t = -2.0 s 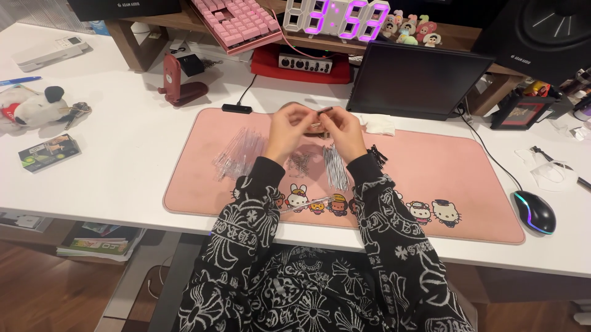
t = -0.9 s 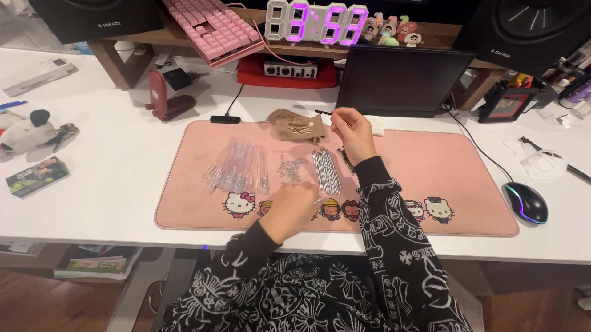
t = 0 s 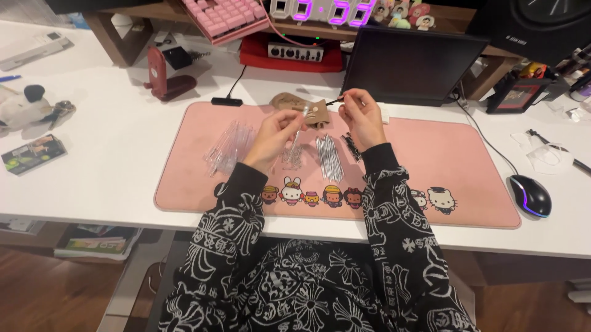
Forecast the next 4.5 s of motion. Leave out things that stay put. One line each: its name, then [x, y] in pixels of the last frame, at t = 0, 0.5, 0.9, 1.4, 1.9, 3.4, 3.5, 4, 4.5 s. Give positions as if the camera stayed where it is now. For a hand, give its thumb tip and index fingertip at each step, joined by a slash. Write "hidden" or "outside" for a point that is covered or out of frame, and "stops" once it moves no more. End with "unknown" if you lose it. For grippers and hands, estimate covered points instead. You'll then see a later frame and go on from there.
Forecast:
black pen grip piece: [336, 101] [336, 110] [332, 113] [327, 119] [319, 122] [327, 114] [331, 111] [314, 108] [297, 125]
clear pen barrel with refill: [297, 133] [309, 148] [311, 147] [310, 150] [310, 147] [312, 133] [314, 127] [290, 105] [285, 114]
left hand: [304, 119]/[307, 114] [322, 134]/[323, 129] [321, 136]/[322, 132] [320, 135]/[322, 131] [317, 132]/[319, 127] [315, 133]/[316, 122] [316, 133]/[315, 123] [276, 102]/[279, 98] [278, 103]/[286, 105]
right hand: [346, 95]/[347, 93] [343, 97]/[341, 94] [338, 99]/[338, 95] [329, 104]/[329, 100] [321, 111]/[318, 110] [334, 102]/[329, 97] [341, 99]/[337, 97] [326, 110]/[324, 106] [302, 134]/[290, 119]

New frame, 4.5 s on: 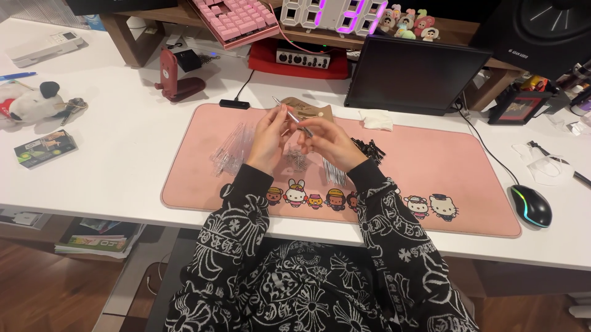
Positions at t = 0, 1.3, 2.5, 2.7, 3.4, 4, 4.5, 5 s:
black pen grip piece: [303, 128] [307, 121] [319, 131] [310, 132] [317, 123] [320, 121] [395, 139] [401, 153]
clear pen barrel with refill: [292, 116] [286, 111] [303, 118] [296, 115] [325, 117] [334, 110] [402, 117] [402, 150]
left hand: [285, 106]/[292, 108] [270, 100]/[280, 101] [296, 110]/[305, 110] [292, 109]/[303, 109] [311, 124]/[317, 122] [312, 125]/[315, 121] [309, 127]/[311, 124] [305, 122]/[306, 122]
right hand: [308, 136]/[297, 121] [314, 126]/[306, 111] [328, 115]/[311, 120] [321, 119]/[305, 110] [341, 107]/[332, 108] [336, 110]/[329, 106] [401, 109]/[402, 99] [400, 152]/[402, 144]

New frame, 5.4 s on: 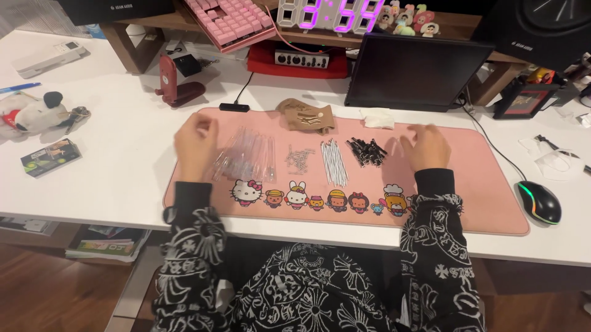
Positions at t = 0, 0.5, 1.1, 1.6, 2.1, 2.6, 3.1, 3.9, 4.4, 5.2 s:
black pen grip piece: [408, 162] [414, 175] stops
brown patterned cloth: [306, 116] [295, 115] [295, 111] [316, 109] [315, 106] [318, 106] [315, 107] [317, 105] [325, 107] [331, 106]
empty clear pen barrel: hidden [226, 149] [230, 113] [319, 99] [325, 101] [325, 120] [322, 117] [322, 116] [328, 118] [330, 115]
left hand: [214, 122]/[212, 121] [225, 148]/[220, 148] [226, 124]/[225, 126] [310, 108]/[311, 112] [321, 117]/[318, 115] [322, 122]/[322, 125] [322, 121]/[317, 122] [324, 125]/[318, 126] stops
right hand: [404, 139]/[409, 129] [313, 122]/[315, 111] [307, 112]/[305, 105] [328, 103]/[326, 98] [326, 107]/[320, 106] [336, 99]/[329, 99] [326, 103]/[319, 105] [335, 98]/[326, 98] [348, 93]/[341, 91] [354, 93]/[349, 91]

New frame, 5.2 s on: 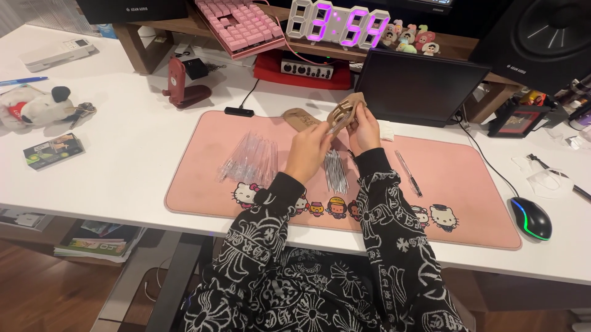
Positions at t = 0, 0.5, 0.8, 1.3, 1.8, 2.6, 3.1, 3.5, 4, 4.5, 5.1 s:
brown patterned cloth: [340, 114] [324, 113] [333, 114] [335, 115] [327, 121] [331, 117] [326, 114] [325, 114] [334, 116] stops
empty clear pen barrel: [337, 123] [329, 123] [335, 123] [331, 119] [316, 111] [325, 122] [330, 122] [333, 115] [337, 126] stops
left hand: [330, 135]/[328, 136] [327, 128]/[325, 129] [331, 131]/[328, 134] [318, 123]/[320, 124] [308, 111]/[309, 107] [321, 120]/[324, 126] [331, 132]/[325, 135] [328, 131]/[327, 133] [333, 139]/[332, 138] [330, 136]/[328, 134] [329, 138]/[326, 134]
right hand: [360, 104]/[355, 101] [333, 111]/[328, 112] [346, 106]/[340, 107] [354, 103]/[347, 105] [343, 106]/[340, 110] [334, 110]/[333, 107] [331, 112]/[325, 111] [336, 113]/[330, 113] [348, 108]/[341, 106] [341, 107]/[334, 107] [346, 107]/[338, 107]

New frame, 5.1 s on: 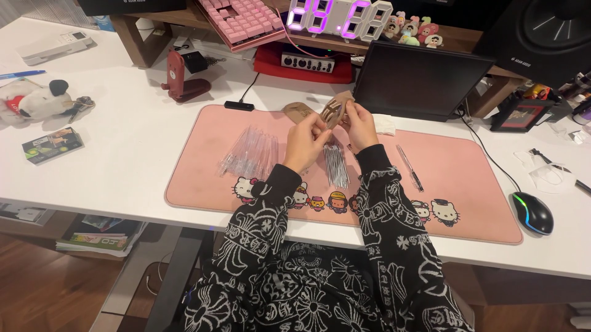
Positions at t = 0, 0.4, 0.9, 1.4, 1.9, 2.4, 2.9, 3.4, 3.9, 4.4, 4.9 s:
left hand: [329, 132]/[325, 128] [329, 131]/[326, 128] [330, 131]/[327, 129] [331, 133]/[327, 131] [329, 132]/[327, 131] [328, 130]/[327, 129] [330, 133]/[327, 130] [328, 131]/[326, 130] [329, 131]/[328, 131] [325, 129]/[323, 125] [324, 118]/[322, 113]

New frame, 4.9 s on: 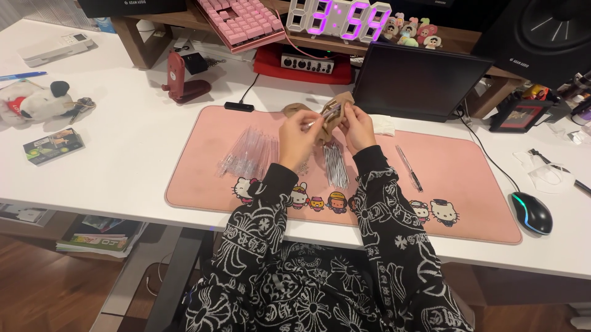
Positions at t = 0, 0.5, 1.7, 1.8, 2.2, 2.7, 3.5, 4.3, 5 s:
empty clear pen barrel: [328, 113] [314, 108] [329, 118] [329, 118] [334, 115] [336, 119] [336, 118] [331, 119] [333, 109]
left hand: [323, 119]/[322, 114] [302, 105]/[306, 101] [325, 125]/[325, 126] [326, 124]/[325, 124] [328, 124]/[324, 121] [328, 128]/[327, 127] [328, 127]/[328, 126] [328, 126]/[325, 122] [326, 125]/[322, 121]
right hand: [345, 104]/[339, 105] [339, 103]/[335, 106] [343, 102]/[336, 101] [341, 104]/[335, 103] [334, 108]/[329, 110] [352, 101]/[348, 105] [350, 100]/[347, 104] [335, 107]/[330, 109] [330, 109]/[325, 112]

